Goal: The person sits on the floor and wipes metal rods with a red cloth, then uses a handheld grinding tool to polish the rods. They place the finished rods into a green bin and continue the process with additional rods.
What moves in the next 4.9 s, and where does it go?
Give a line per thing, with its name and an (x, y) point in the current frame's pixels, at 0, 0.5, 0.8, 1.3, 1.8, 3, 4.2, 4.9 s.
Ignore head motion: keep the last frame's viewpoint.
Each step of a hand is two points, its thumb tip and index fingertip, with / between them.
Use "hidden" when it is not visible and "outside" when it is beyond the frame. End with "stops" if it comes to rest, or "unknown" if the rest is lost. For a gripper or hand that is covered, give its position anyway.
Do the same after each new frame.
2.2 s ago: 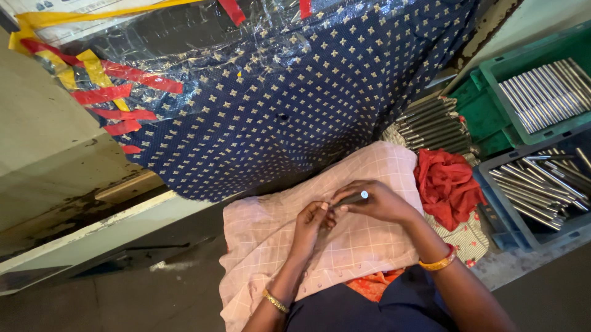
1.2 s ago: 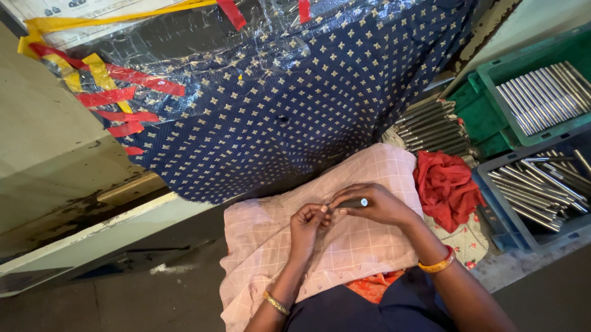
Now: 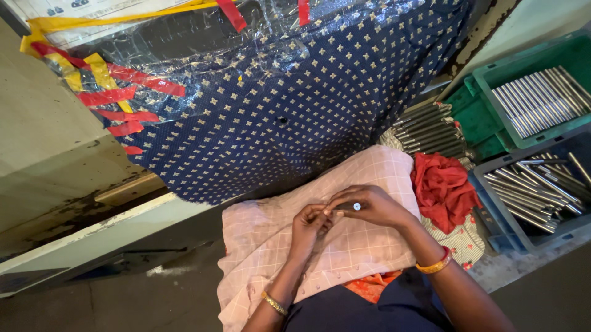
dark steel rod: (344, 207) (347, 205) (349, 202) (356, 195) (377, 174) (393, 181) (412, 166) (443, 150)
sliding machine door with taped blue cloth: (267, 83) (267, 83) (267, 83) (267, 83) (267, 83) (267, 83) (268, 84) (119, 111)
left hand: (325, 213)/(328, 209) (326, 211)/(327, 211) (325, 211)/(326, 211) (332, 211)/(334, 214) (362, 126)/(365, 122) outside outside (392, 0)/outside
right hand: (339, 217)/(329, 207) (344, 215)/(331, 205) (344, 212)/(333, 203) (344, 202)/(335, 198) (372, 171)/(356, 165) (370, 192)/(361, 186) (396, 170)/(386, 172) (437, 148)/(419, 147)

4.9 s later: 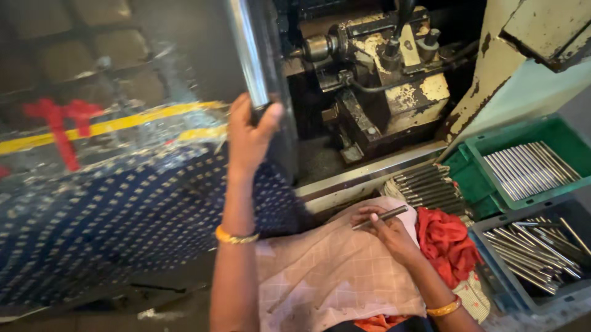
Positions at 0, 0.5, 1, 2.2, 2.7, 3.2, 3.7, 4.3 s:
dark steel rod: (380, 218) (340, 202) (319, 39) (286, 55) (278, 48) (280, 50) (281, 52) (288, 61)
shiny machined steel rod: hidden (280, 55) (280, 55) (304, 51) (291, 41) (288, 46) (287, 46) (315, 78)
sliding machine door with taped blue cloth: (78, 184) (34, 190) (24, 204) (16, 209) (17, 212) (13, 215) (16, 213) (30, 204)
left hand: (278, 108)/(273, 103) (225, 154)/(209, 116) (237, 156)/(221, 120) (243, 144)/(226, 115) (242, 143)/(226, 115) (239, 142)/(222, 116) (238, 149)/(219, 117) (236, 151)/(219, 117)
right hand: (374, 216)/(360, 212) (342, 211)/(340, 211) (312, 75)/(308, 66) (307, 50)/(300, 45) (296, 40)/(286, 40) (293, 44)/(284, 44) (292, 43)/(283, 42) (312, 74)/(296, 75)

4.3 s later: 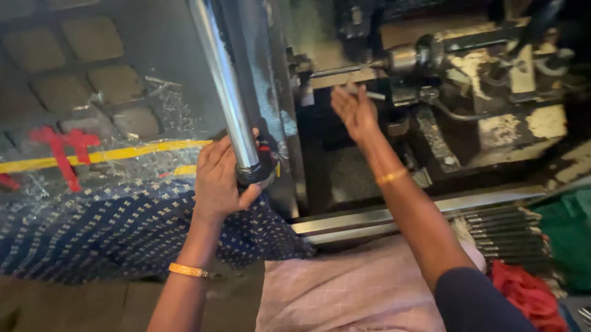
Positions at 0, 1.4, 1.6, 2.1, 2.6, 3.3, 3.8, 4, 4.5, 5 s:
shiny machined steel rod: (367, 93) outside outside hidden hidden (358, 261) (344, 258) (338, 257) (326, 254) (258, 286)
sliding machine door with taped blue cloth: (83, 184) (171, 142) (148, 148) (133, 151) (129, 158) (214, 165) (243, 163) (247, 162) (264, 156) (264, 156)
left hand: (263, 180)/(251, 142) (249, 173)/(253, 140) (237, 164)/(250, 139) (261, 113)/(254, 131) (283, 113)/(277, 131) (461, 63)/(455, 77) (532, 42)/(510, 50) (538, 41)/(514, 45) (381, 187)/(395, 193) (273, 271)/(288, 284)
right hand: (364, 87)/(347, 85) outside outside outside outside (353, 239)/(346, 230) (318, 252)/(313, 244) (316, 253)/(312, 245) (321, 241)/(313, 234) (273, 260)/(269, 234)

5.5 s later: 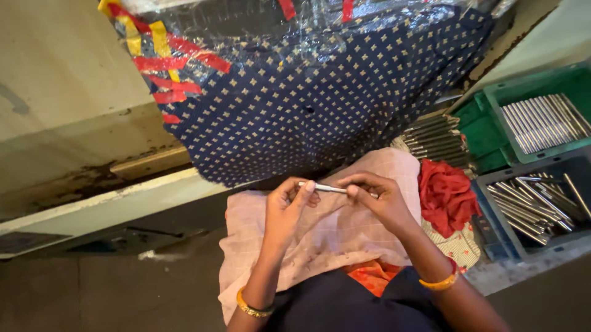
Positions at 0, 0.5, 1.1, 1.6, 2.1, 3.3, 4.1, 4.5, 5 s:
shiny machined steel rod: (334, 190) (328, 196) (332, 210) (334, 217) (317, 215) (310, 230) (318, 223) (329, 203) (339, 217)
left hand: (310, 183)/(315, 188) (318, 191)/(319, 187) (324, 206)/(330, 198) (321, 207)/(330, 199) (236, 169)/(287, 134) (238, 174)/(287, 148) (244, 176)/(288, 158) (319, 198)/(329, 190) (329, 210)/(339, 199)
right hand: (347, 188)/(339, 180) (340, 210)/(336, 199) (347, 216)/(334, 227) (348, 220)/(335, 235) (329, 231)/(325, 213) (329, 235)/(319, 236) (334, 231)/(325, 230) (341, 217)/(339, 203) (351, 212)/(338, 223)

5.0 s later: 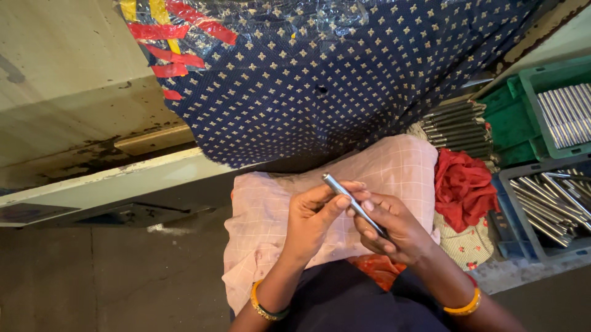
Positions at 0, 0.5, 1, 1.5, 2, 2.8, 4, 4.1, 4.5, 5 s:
shiny machined steel rod: (355, 206) (354, 206) (361, 195) (434, 202) (440, 205) (561, 215) (551, 211) (539, 208) (517, 203) (509, 202)
red cloth: (464, 187) (464, 187) (464, 187) (464, 187) (464, 187) (477, 200) (558, 233) stops
left hand: (345, 198)/(356, 187) (345, 200)/(360, 195) (374, 203)/(378, 194) (439, 209)/(444, 201) (431, 200)/(437, 190) (478, 219)/(484, 171) (457, 190)/(470, 181) (444, 192)/(457, 183) (444, 192)/(459, 187) (440, 196)/(448, 195)
right hand: (367, 201)/(352, 212) (364, 210)/(349, 211) (365, 216)/(361, 198) (435, 225)/(436, 214) (441, 223)/(441, 208) (561, 219)/(558, 212) (554, 225)/(551, 214) (543, 220)/(538, 210) (522, 213)/(516, 203) (516, 214)/(510, 203)

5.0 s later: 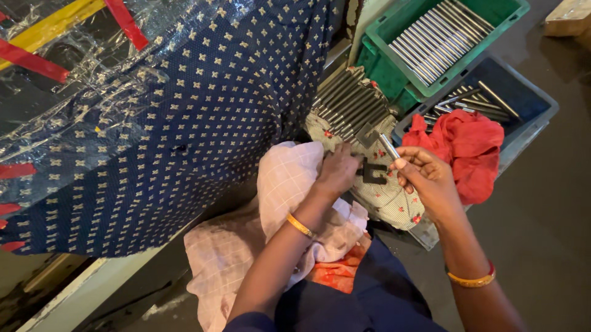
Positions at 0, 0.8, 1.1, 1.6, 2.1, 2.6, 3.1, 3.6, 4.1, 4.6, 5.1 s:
shiny machined steel rod: (392, 153) (377, 156) (377, 155) (303, 206) (291, 215) (308, 216) (329, 203) (354, 191) (425, 155) (416, 146) (399, 147)
dark metal snap gauge: hidden (351, 153) (307, 182) (277, 208) (275, 221) (293, 212) (321, 199) (329, 188) (405, 192) stops
dark metal snap gauge: (374, 172) (374, 172) (374, 172) (374, 172) (374, 172) (374, 172) (374, 172) (374, 172) (374, 172) (385, 172) (362, 159)
left hand: (352, 167)/(359, 161) (351, 156)/(345, 152) (304, 157)/(316, 168) (279, 178)/(291, 196) (279, 186)/(292, 208) (290, 185)/(305, 201) (315, 174)/(325, 190) (319, 169)/(330, 179) (392, 186)/(391, 175) (375, 178)/(374, 162) (363, 149)/(363, 148)
right hand: (400, 162)/(394, 153) (379, 163)/(379, 157) (385, 157)/(373, 152) (314, 215)/(309, 212) (301, 224)/(301, 225) (300, 229)/(306, 219) (321, 216)/(325, 205) (340, 198)/(346, 202) (417, 161)/(410, 170) (413, 155)/(401, 152) (406, 161)/(392, 147)

